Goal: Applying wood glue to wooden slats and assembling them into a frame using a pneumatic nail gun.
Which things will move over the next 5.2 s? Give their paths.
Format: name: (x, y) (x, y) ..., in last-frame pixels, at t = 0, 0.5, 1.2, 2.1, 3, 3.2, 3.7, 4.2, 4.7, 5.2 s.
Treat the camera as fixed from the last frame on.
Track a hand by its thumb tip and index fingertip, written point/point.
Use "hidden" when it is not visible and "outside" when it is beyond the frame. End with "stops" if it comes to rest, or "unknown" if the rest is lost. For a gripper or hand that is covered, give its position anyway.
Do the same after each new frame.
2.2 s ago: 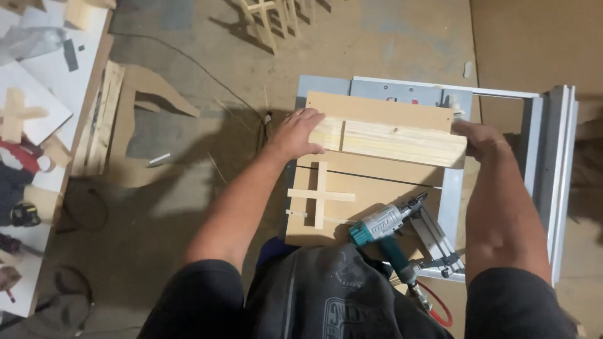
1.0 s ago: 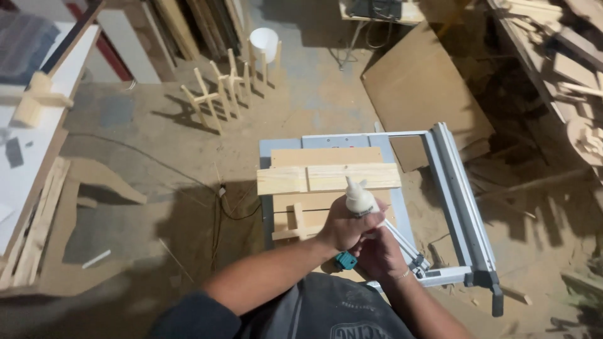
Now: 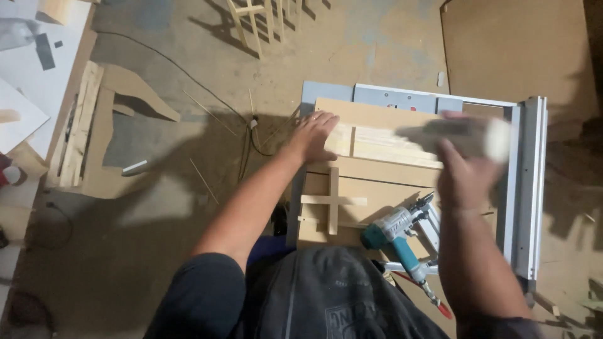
white glue bottle: (462, 137) (397, 122) (381, 118) (380, 126) (376, 113) (375, 112) (356, 112) (351, 119) (385, 119) (444, 109)
left hand: (334, 155)/(336, 120) (327, 156)/(331, 128) (333, 157)/(335, 124) (333, 157)/(337, 123) (335, 155)/(338, 123) (334, 154)/(337, 123) (324, 152)/(328, 130) (334, 152)/(335, 129) (335, 155)/(339, 119) (334, 157)/(339, 121)
right hand: (495, 133)/(500, 130) (380, 121)/(397, 112) (366, 114)/(381, 111) (361, 126)/(378, 120) (364, 112)/(376, 110) (362, 113)/(375, 110) (347, 118)/(365, 109) (346, 127)/(362, 120) (381, 112)/(386, 111) (434, 112)/(436, 107)

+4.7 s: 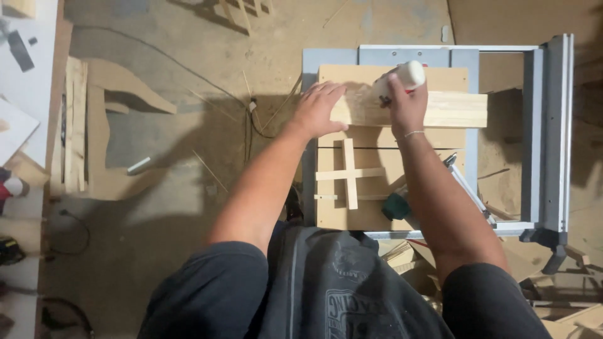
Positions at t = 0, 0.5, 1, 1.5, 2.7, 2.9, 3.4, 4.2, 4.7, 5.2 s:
white glue bottle: (399, 82) (461, 63) (461, 66) (462, 66) (454, 70) stops
left hand: (346, 129)/(346, 89) (344, 131)/(345, 92) (344, 131)/(345, 92) (344, 130)/(346, 92) (345, 129)/(346, 91) (342, 130)/(345, 92) (333, 126)/(343, 90) (330, 124)/(342, 91) (335, 125)/(343, 91) (341, 128)/(344, 90)
right hand: (393, 75)/(399, 73) (450, 68)/(452, 62) (440, 78)/(449, 74) (441, 75)/(448, 66) (369, 119)/(360, 97) (364, 121)/(358, 98) (356, 113)/(353, 92) (352, 114)/(354, 97) (358, 123)/(353, 105) (366, 131)/(357, 110)

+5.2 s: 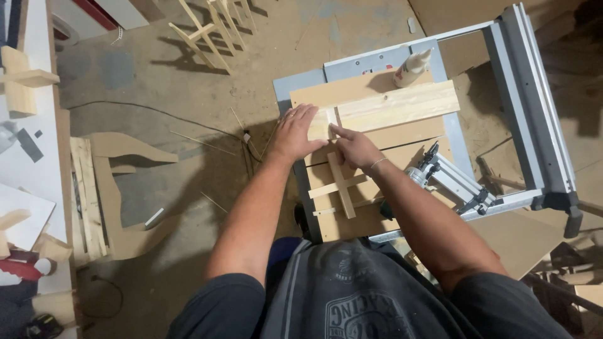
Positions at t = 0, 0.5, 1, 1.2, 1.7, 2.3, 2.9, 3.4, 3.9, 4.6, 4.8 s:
left hand: (323, 147)/(317, 112) (325, 148)/(316, 111) (327, 147)/(319, 112) (325, 145)/(318, 115) (317, 136)/(316, 116) (322, 135)/(319, 113) (330, 137)/(320, 110) (327, 139)/(316, 113) stops
right hand: (344, 144)/(332, 127) (343, 156)/(330, 141) (344, 148)/(337, 134) (349, 138)/(340, 125) (354, 131)/(341, 131) (347, 121)/(337, 125) (346, 112)/(336, 118) (348, 105)/(335, 110) (353, 129)/(341, 122) (356, 131)/(353, 130) (352, 126)/(344, 120)

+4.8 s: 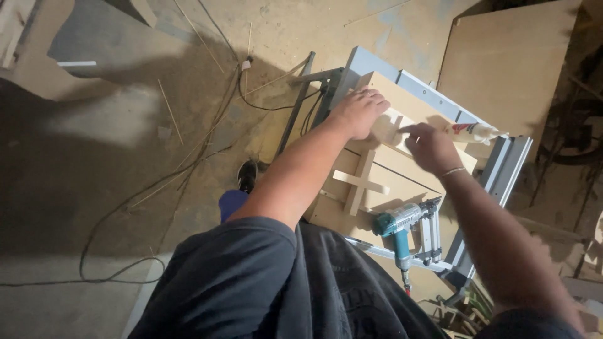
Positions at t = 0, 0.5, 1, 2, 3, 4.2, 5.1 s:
left hand: (371, 132)/(381, 111) (368, 140)/(385, 110) (359, 135)/(381, 102) (362, 137)/(382, 105) (367, 132)/(387, 105) (368, 131)/(388, 101) (362, 138)/(381, 102)
right hand: (406, 143)/(400, 132) (396, 135)/(393, 119) (389, 121)/(380, 113) (407, 127)/(396, 120) (414, 116)/(401, 115) (408, 134)/(389, 133) (385, 161)/(386, 150)

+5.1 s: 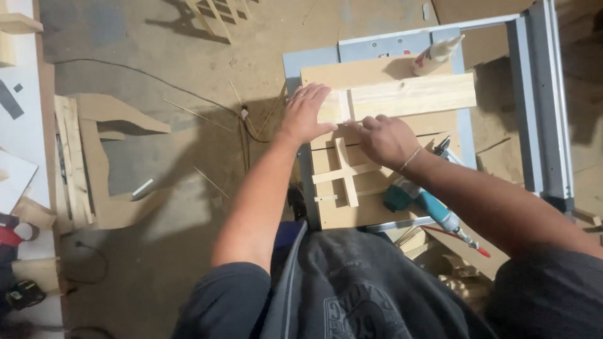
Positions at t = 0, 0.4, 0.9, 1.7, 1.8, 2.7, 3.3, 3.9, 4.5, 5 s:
left hand: (333, 132)/(330, 92) (330, 132)/(328, 92) (313, 128)/(324, 92) (330, 130)/(328, 91) (331, 131)/(328, 91) (337, 127)/(331, 93) (334, 123)/(330, 94) (339, 123)/(331, 96) (340, 123)/(328, 92) (341, 132)/(332, 92)
right hand: (362, 142)/(357, 131) (353, 136)/(346, 120) (337, 103)/(331, 90) (352, 130)/(343, 111) (349, 133)/(342, 113) (369, 115)/(357, 104) (381, 95)/(357, 87) (347, 104)/(348, 106) (347, 89)/(338, 85) (401, 105)/(391, 117)

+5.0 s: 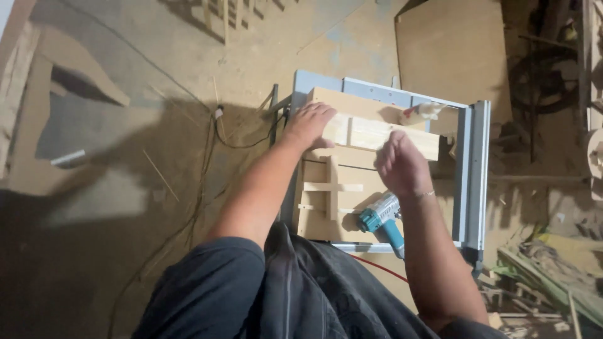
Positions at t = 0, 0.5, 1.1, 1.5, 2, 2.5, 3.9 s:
long notched wooden slat: (377, 147) (377, 147) (379, 148) (396, 153) (443, 212) (516, 206) (469, 218)
small wooden cross: (333, 187) (333, 187) (333, 187) (333, 187) (333, 187) (353, 186) (413, 233)
left hand: (333, 151)/(333, 115) (332, 151)/(336, 112) (298, 135)/(288, 131) (296, 134)/(289, 132) (421, 128)/(410, 117) (362, 186)/(354, 175) (433, 225)/(424, 212)
right hand: (400, 139)/(390, 146) (410, 216)/(413, 223) (447, 159)/(447, 160) (473, 168)/(462, 163) (443, 239)/(411, 218) (495, 226)/(480, 212) (466, 235)/(457, 192)

